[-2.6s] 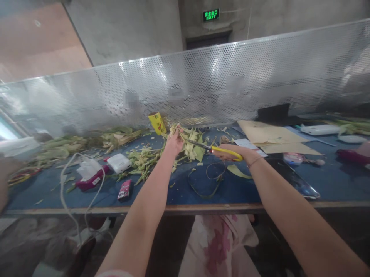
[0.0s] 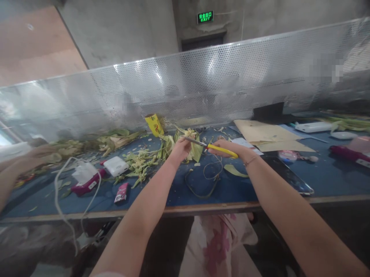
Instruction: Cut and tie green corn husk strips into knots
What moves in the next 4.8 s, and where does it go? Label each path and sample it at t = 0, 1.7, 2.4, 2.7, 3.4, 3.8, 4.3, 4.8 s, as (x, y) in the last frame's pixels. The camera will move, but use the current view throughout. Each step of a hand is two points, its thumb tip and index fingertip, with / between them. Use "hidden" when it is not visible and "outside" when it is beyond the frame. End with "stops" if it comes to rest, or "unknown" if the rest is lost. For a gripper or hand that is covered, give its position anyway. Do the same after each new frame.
small knotted corn husk strip: (188, 138) hidden (190, 138) (191, 138) (191, 138) (192, 137) (180, 132) (181, 132)

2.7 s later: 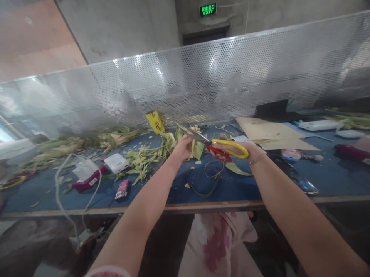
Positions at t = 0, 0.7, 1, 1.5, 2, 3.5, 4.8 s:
small knotted corn husk strip: (192, 135) (192, 136) (193, 135) (181, 129) (182, 129) (186, 133) (184, 132)
left hand: (195, 135)/(194, 134) (196, 137)/(195, 135) (195, 135)/(193, 134) (184, 132)/(183, 129) (187, 131)/(184, 128) (193, 133)/(188, 132) (188, 133)/(187, 130)

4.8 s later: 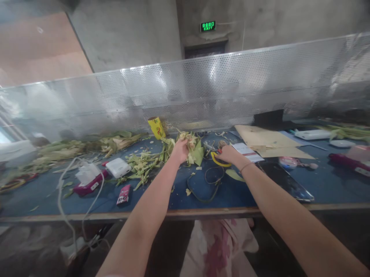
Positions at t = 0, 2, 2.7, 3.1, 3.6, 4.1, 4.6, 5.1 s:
small knotted corn husk strip: (186, 138) (205, 143) (205, 148) (205, 147) (204, 144) (205, 143) (205, 143) (204, 148)
left hand: (189, 140)/(188, 137) (204, 144)/(203, 142) (204, 147)/(200, 145) (205, 147)/(201, 145) (204, 144)/(201, 144) (204, 143)/(200, 144) (212, 147)/(206, 143) (206, 146)/(207, 145)
right hand: (215, 156)/(221, 156) (206, 145)/(207, 142) (207, 143)/(206, 144) (207, 143)/(206, 144) (206, 144)/(208, 141) (210, 143)/(207, 140) (211, 142)/(208, 139) (211, 143)/(205, 141)

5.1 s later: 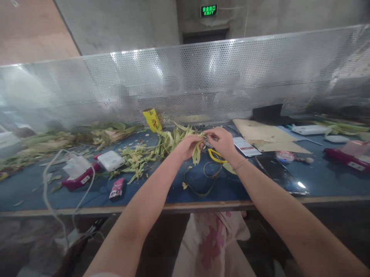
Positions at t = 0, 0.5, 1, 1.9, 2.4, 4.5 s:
right hand: (209, 136)/(203, 134) (209, 136)/(204, 135) (205, 136)/(204, 134) (204, 135)/(205, 134) (204, 137)/(205, 135) (207, 148)/(202, 146)

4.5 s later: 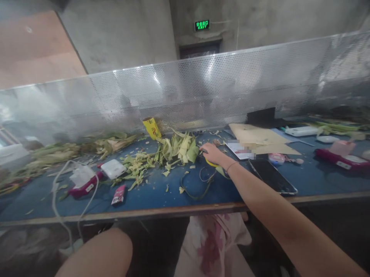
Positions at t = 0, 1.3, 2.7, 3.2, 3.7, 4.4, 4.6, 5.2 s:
long pale green corn husk leaf: hidden hidden (193, 158) (193, 160) (201, 156) (206, 157) (207, 151) (205, 138)
right hand: (204, 153)/(200, 151) (200, 153)/(198, 155) (199, 142)/(198, 139) (192, 151)/(197, 148) (202, 148)/(200, 143) (204, 140)/(207, 143) (208, 136)/(211, 139) (213, 132)/(216, 134)

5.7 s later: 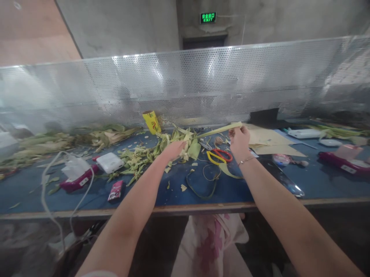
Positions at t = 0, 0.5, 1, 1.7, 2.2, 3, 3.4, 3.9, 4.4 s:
yellow and red handled scissors: (215, 153) (215, 153) (215, 153) (213, 153) (212, 154) (216, 142) (211, 141) (208, 146) (207, 145)
long pale green corn husk leaf: (221, 129) (221, 131) (216, 134) (190, 128) (167, 128) (164, 141) (162, 138) (157, 140) hidden
left hand: (186, 143)/(185, 150) (186, 142)/(180, 149) (192, 145)/(195, 143) (193, 140)/(190, 142) (189, 138)/(183, 136) (184, 137)/(182, 137) (180, 135)/(179, 134) (174, 132)/(174, 133) unknown
right hand: (234, 122)/(237, 128) (234, 124)/(236, 129) (230, 125)/(232, 130) (211, 155)/(216, 154) (211, 155)/(215, 155) (219, 147)/(219, 148) (214, 146)/(212, 141) (205, 150)/(209, 147) (201, 148)/(207, 151)

